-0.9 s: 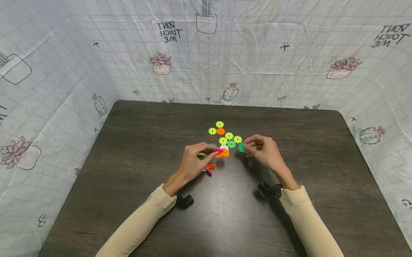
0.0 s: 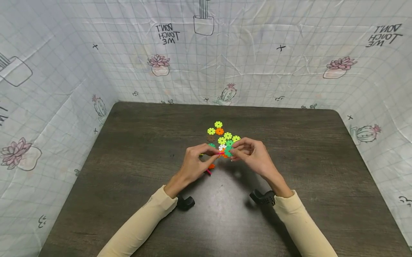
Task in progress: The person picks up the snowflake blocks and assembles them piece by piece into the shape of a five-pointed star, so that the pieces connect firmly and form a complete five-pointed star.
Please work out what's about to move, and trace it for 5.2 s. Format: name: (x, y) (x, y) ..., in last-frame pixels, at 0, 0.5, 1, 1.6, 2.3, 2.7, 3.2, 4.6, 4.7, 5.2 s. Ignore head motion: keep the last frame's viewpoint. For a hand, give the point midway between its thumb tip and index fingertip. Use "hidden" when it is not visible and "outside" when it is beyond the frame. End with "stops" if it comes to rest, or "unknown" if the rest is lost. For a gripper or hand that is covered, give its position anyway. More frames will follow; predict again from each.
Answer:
pink snowflake block: (220, 153) (222, 156) (221, 156) (223, 159) (223, 159) (222, 159) (222, 159) (196, 137) (194, 139) (192, 142)
orange snowflake block: (225, 154) (226, 158) (226, 159) (227, 162) (226, 162) (226, 162) (226, 163) (202, 140) (201, 141) (199, 144)
teal green snowflake block: (229, 151) (229, 154) (228, 155) (229, 157) (229, 158) (228, 158) (229, 159) (202, 135) (200, 137) (197, 139)
left hand: (227, 155) (228, 157) (228, 158) (230, 159) (230, 159) (229, 159) (229, 160) (204, 137) (203, 137) (201, 141)

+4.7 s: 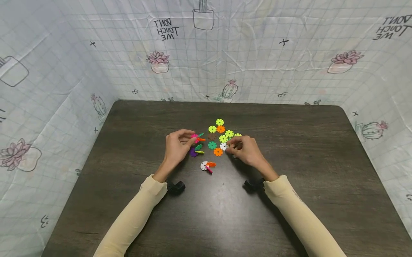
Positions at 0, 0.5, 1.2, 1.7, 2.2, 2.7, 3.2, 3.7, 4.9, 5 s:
white snowflake block: (223, 146) (224, 146) (227, 148) (233, 151) (239, 151) (238, 152) (237, 149) (232, 149) (227, 151) (228, 152)
left hand: (204, 136) (202, 139) (201, 139) (222, 150) (228, 154) (226, 153) (225, 151) (225, 147) (227, 154) (227, 154)
right hand: (234, 147) (232, 146) (235, 148) (241, 150) (247, 151) (246, 151) (244, 149) (240, 148) (236, 150) (236, 150)

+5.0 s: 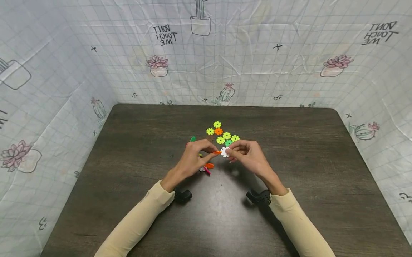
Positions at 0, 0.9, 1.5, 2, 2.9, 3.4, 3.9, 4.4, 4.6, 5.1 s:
white snowflake block: (225, 152) (224, 153) (220, 149) (213, 148) (214, 148) (219, 149) hidden hidden hidden hidden
orange snowflake block: (217, 152) (218, 154) (213, 150) (208, 145) (209, 147) (214, 149) (216, 150) stops
light green snowflake block: (229, 143) (229, 143) (229, 143) (229, 142) (228, 143) (222, 146) (222, 148) (222, 150) stops
left hand: (224, 155) (225, 156) (222, 151) (217, 144) (216, 148) (221, 151) (223, 151) (223, 153) stops
right hand: (233, 151) (232, 152) (237, 143) (235, 143) (237, 141) (231, 145) (232, 146) (232, 150) stops

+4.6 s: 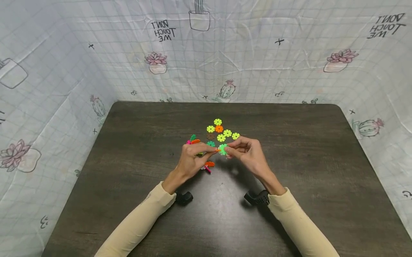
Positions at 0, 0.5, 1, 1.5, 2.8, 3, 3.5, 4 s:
white snowflake block: hidden hidden hidden (212, 154) (203, 165) stops
orange snowflake block: (217, 151) (218, 151) (217, 151) (205, 150) (196, 167) stops
light green snowflake block: (223, 149) (224, 150) (223, 151) (212, 148) (199, 160) stops
neon yellow snowflake block: (236, 136) (236, 136) (236, 136) (236, 136) (240, 139) (241, 140) (242, 143) (243, 145)
left hand: (224, 152) (226, 153) (225, 153) (215, 151) (201, 158) (203, 150) (221, 145) (220, 146)
right hand: (233, 149) (232, 149) (231, 149) (240, 140) (246, 139) (248, 140) (249, 143) (250, 146)

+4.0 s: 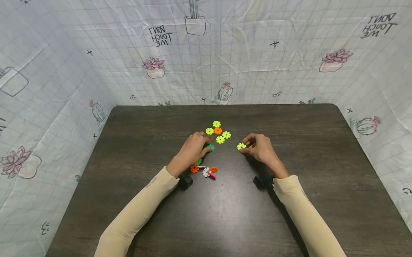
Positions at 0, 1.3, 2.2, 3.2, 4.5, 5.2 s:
neon yellow snowflake block: (241, 146) (236, 147) (223, 147) (222, 147) (211, 143) (207, 145)
teal green snowflake block: (211, 147) (213, 151) (215, 145) (215, 146) (204, 142) (202, 141)
left hand: (219, 148) (221, 151) (221, 147) (222, 148) (213, 143) (211, 141)
right hand: (248, 147) (245, 144) (232, 144) (232, 144) (232, 140) (228, 142)

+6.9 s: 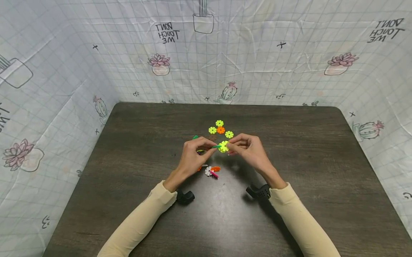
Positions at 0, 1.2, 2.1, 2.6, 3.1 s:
right hand: (234, 145) (233, 148) (232, 149) (235, 142) (239, 132)

